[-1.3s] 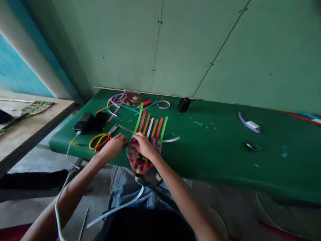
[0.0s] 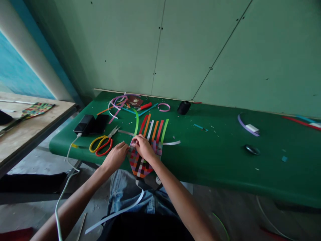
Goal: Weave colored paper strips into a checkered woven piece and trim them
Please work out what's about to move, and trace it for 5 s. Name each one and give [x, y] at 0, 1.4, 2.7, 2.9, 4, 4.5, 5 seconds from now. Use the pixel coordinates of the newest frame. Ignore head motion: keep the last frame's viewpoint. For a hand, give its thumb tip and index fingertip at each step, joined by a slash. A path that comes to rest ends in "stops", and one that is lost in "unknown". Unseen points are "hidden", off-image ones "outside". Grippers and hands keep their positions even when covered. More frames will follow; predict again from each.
scissors with red and yellow handles: [104, 142] [104, 142] [104, 140] [105, 140] [122, 153] stops
left hand: [127, 148]/[129, 151] [128, 147]/[130, 148] [103, 145]/[102, 139] [105, 147]/[102, 138] [122, 154]/[123, 145] [125, 153]/[125, 144] [122, 154]/[125, 144]
right hand: [134, 143]/[132, 142] [134, 142]/[132, 141] [128, 148]/[128, 150] [131, 143]/[130, 146] [133, 140]/[133, 141] stops

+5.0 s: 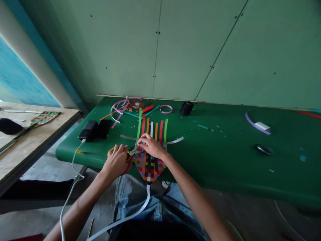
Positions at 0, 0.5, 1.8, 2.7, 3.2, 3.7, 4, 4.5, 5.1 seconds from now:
multicolored checkered woven piece: [150, 151] [150, 150] [153, 148] [152, 152] [152, 152] [152, 152] [152, 153] [153, 150] [156, 145]
scissors with red and yellow handles: [128, 157] [115, 159] [107, 147] stops
left hand: [126, 159]/[129, 149] [118, 158]/[118, 150] [141, 167]/[142, 158] [145, 167]/[145, 176] [145, 167]/[146, 175] [145, 167]/[145, 175] [144, 165]/[145, 174] [141, 162]/[142, 153] [145, 157]/[146, 151]
right hand: [138, 144]/[137, 145] [142, 138]/[142, 141] [139, 148]/[137, 150] [140, 157]/[139, 157] [140, 157]/[140, 158] [140, 156]/[139, 160] [141, 156]/[138, 158] [144, 153]/[142, 145] [147, 142]/[142, 138]

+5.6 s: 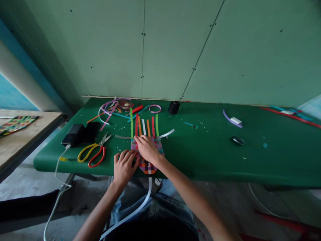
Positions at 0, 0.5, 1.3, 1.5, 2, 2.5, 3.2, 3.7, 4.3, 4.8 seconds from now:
left hand: [137, 157]/[138, 153] [136, 155]/[138, 151] [137, 153]/[138, 146] [137, 153]/[138, 146] [141, 153]/[143, 147] [143, 156]/[145, 149] [143, 161]/[146, 154] [140, 152]/[145, 149] [141, 154]/[144, 151] [100, 151]/[95, 144]
right hand: [138, 143]/[134, 137] [140, 143]/[134, 137] [144, 130]/[140, 131] [144, 137]/[140, 136] [142, 140]/[140, 137] [143, 141]/[140, 136] [142, 141]/[139, 136] [149, 151]/[142, 148] [147, 151]/[142, 150] [147, 144]/[147, 148]

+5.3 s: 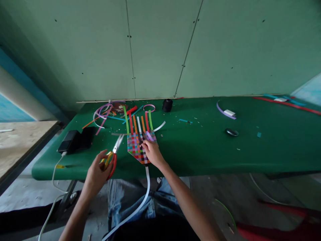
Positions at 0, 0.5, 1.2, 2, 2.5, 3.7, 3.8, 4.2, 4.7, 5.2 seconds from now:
scissors with red and yellow handles: [111, 158] [131, 155] [137, 153] [137, 153] [139, 154] [138, 152] [138, 152] [127, 151] [130, 154] [128, 152]
left hand: [113, 161]/[108, 151] [134, 156]/[132, 148] [140, 154]/[138, 152] [140, 153]/[137, 150] [139, 155]/[139, 156] [138, 154]/[138, 155] [137, 154]/[138, 155] [130, 150]/[126, 143] [132, 154]/[133, 151] [129, 156]/[130, 156]

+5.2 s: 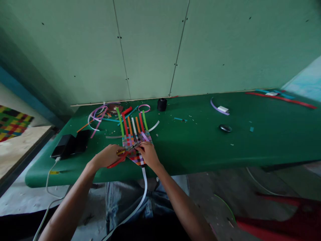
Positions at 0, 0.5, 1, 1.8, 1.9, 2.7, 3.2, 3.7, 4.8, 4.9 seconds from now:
scissors with red and yellow handles: [122, 154] [122, 155] [121, 155] [123, 151] [124, 151] [122, 155] [94, 155] [92, 156] stops
left hand: [124, 157]/[125, 158] [123, 157]/[125, 158] [120, 158]/[123, 158] [125, 152]/[128, 152] [124, 153]/[127, 153] [120, 158]/[125, 154] [99, 155]/[98, 150] [133, 146]/[133, 149] stops

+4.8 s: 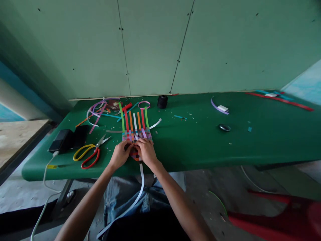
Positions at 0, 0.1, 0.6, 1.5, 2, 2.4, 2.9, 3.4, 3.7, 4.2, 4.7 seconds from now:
scissors with red and yellow handles: [91, 151] [91, 151] [92, 150] [121, 178] [138, 172] [138, 169] [138, 169] [137, 167] [135, 163] [132, 159] [129, 157]
left hand: [133, 144]/[133, 146] [134, 144]/[134, 145] [97, 152]/[94, 146] [127, 174]/[127, 179] [143, 171]/[145, 169] [143, 167]/[144, 166] [142, 166]/[145, 167] [142, 164]/[143, 165] [140, 160]/[140, 161] [136, 157]/[138, 159] [133, 157]/[137, 154]

